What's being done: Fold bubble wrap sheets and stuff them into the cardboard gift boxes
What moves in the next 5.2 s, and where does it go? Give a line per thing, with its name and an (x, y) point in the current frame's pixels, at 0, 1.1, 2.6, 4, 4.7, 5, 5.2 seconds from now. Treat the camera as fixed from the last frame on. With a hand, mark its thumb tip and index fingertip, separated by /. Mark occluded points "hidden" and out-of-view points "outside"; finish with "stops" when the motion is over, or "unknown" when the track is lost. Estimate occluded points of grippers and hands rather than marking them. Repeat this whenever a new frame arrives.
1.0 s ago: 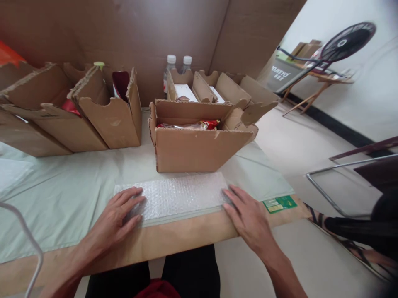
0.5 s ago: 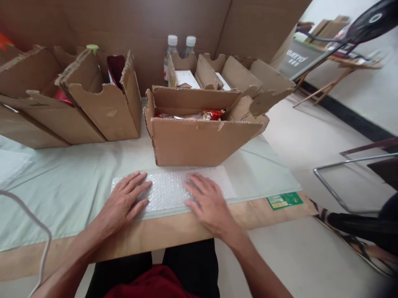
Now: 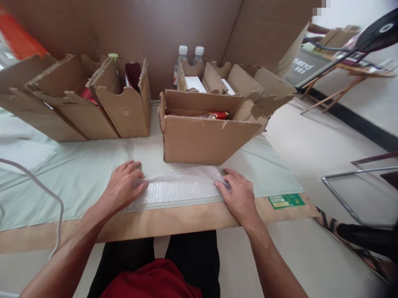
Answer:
bubble wrap sheet: (179, 187) (121, 202) (123, 179) (115, 207) (195, 197) (259, 128) (229, 90)
left hand: (144, 181)/(143, 180) (102, 224)/(116, 209) (120, 200)/(122, 190) (110, 209)/(112, 191) (169, 134)/(166, 103) (168, 148)/(178, 144) (168, 151)/(178, 147)
right hand: (217, 179)/(217, 181) (141, 239)/(117, 234) (141, 201)/(133, 197) (136, 207)/(132, 200) (213, 207)/(207, 193) (276, 138)/(274, 125) (251, 87)/(244, 93)

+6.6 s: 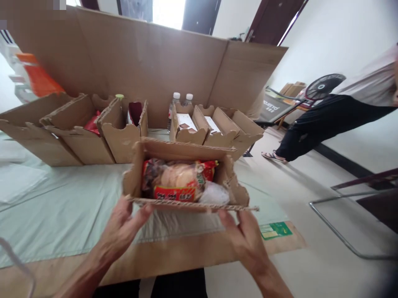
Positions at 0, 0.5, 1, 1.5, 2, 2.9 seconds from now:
cardboard box with red cracker pack: (185, 180) (193, 192) (171, 182) (172, 170) (164, 158) (153, 128)
left hand: (145, 200)/(143, 180) (136, 204)/(133, 174) (136, 176)/(127, 160) (153, 193)/(149, 172) (147, 185)/(148, 169) (149, 188)/(150, 178)

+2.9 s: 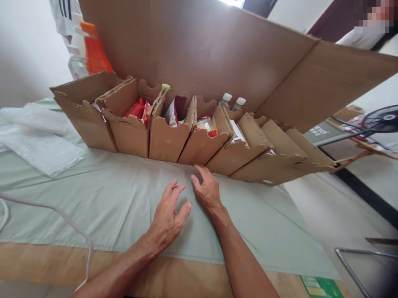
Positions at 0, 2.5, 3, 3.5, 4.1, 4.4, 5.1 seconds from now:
cardboard box with maroon pouch: (171, 132) hidden (114, 218) (224, 190) (234, 177) stops
bubble wrap sheet: (44, 151) (44, 151) (44, 151) (44, 151) (44, 151) (44, 151) (99, 177)

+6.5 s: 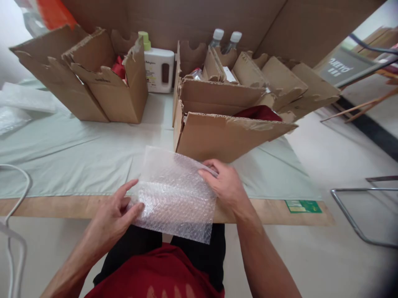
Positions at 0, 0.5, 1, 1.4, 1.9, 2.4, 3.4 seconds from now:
bubble wrap sheet: (176, 195) (170, 194) (176, 196) (174, 198) (179, 191) (175, 191) (160, 189)
left hand: (143, 202)/(138, 181) (150, 196)/(153, 178) (154, 214)/(157, 185) (136, 228)/(148, 206) (147, 193)/(147, 182) (145, 185)/(140, 176) (132, 226)/(149, 211)
right hand: (200, 169)/(200, 167) (175, 194)/(170, 180) (217, 230)/(214, 208) (214, 219)/(203, 213) (208, 189)/(212, 178) (202, 181)/(205, 177) (174, 203)/(167, 199)

